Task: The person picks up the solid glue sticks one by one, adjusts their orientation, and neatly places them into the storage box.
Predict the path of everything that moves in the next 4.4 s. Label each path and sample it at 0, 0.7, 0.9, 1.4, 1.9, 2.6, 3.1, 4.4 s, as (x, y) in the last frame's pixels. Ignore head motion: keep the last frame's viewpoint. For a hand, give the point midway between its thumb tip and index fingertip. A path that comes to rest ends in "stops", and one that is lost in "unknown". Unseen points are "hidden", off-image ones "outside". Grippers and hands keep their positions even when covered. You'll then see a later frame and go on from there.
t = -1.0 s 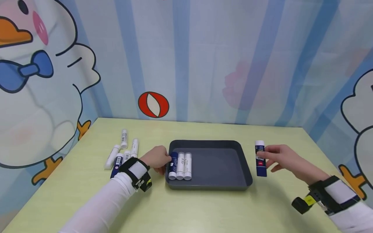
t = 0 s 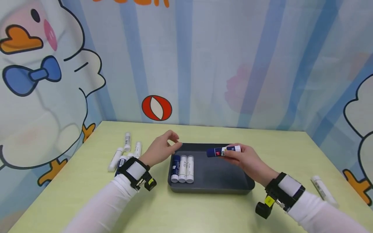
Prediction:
navy blue glue stick: (223, 151) (218, 154) (216, 155) (212, 163) (211, 168) (211, 162) (201, 169) (197, 169)
left hand: (180, 140) (203, 151) (202, 153) (201, 154) (200, 156) (172, 157) (173, 164) (172, 164)
right hand: (222, 147) (217, 150) (215, 151) (210, 159) (207, 165) (208, 158) (200, 164) (208, 147)

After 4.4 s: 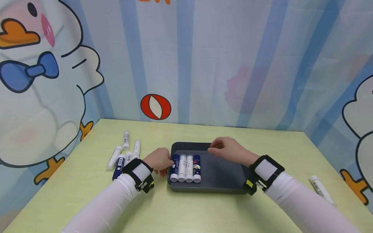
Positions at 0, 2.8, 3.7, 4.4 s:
white glue stick: (322, 190) (289, 158) (225, 144) (219, 150)
left hand: (171, 163) (171, 161) (199, 136) (206, 148)
right hand: (207, 146) (277, 153) (223, 140) (217, 146)

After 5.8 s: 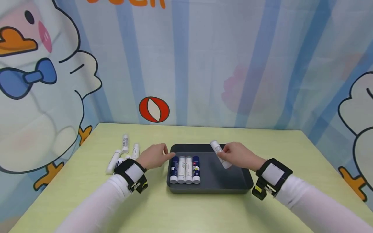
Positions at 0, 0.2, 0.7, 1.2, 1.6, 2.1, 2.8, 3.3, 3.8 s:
white glue stick: (220, 155) (219, 155) (207, 168) (204, 170) stops
left hand: (172, 153) (172, 160) (170, 164) (171, 165) (171, 165) (170, 165) (171, 166) (156, 151) (138, 141)
right hand: (217, 153) (216, 154) (206, 166) (203, 168) (205, 163) (233, 148) (240, 167) stops

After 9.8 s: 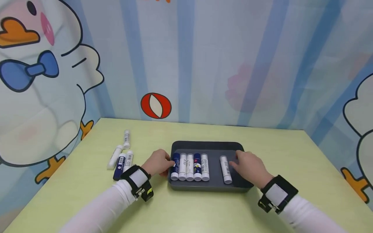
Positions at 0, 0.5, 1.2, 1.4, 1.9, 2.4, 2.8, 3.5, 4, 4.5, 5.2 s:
white glue stick: (226, 170) (216, 166) (210, 166) (209, 166) (208, 167) (207, 168) (206, 168) (208, 170) (226, 171) stops
left hand: (175, 162) (174, 162) (175, 161) (175, 161) (175, 160) (174, 161) (174, 161) (174, 161) (175, 160) (159, 150) (114, 145)
right hand: (230, 160) (213, 164) (209, 163) (209, 163) (209, 163) (209, 164) (209, 164) (213, 161) (216, 157) (239, 156) (240, 164)

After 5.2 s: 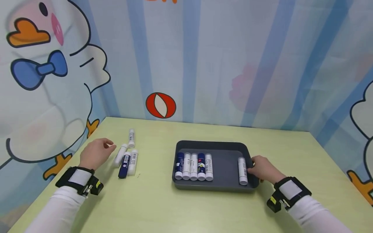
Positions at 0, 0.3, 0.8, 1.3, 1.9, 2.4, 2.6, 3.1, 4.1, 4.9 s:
white glue stick: (121, 155) (121, 155) (120, 155) (120, 155) (118, 148) (149, 140) (166, 141) (196, 159) (235, 159) (236, 170)
left hand: (120, 144) (119, 149) (122, 155) (122, 159) (121, 151) (149, 144) (165, 145) (193, 157) (175, 158) (176, 159)
right hand: (244, 165) (243, 164) (243, 164) (243, 165) (243, 164) (236, 142) (221, 138) (200, 156) (233, 160) (233, 168)

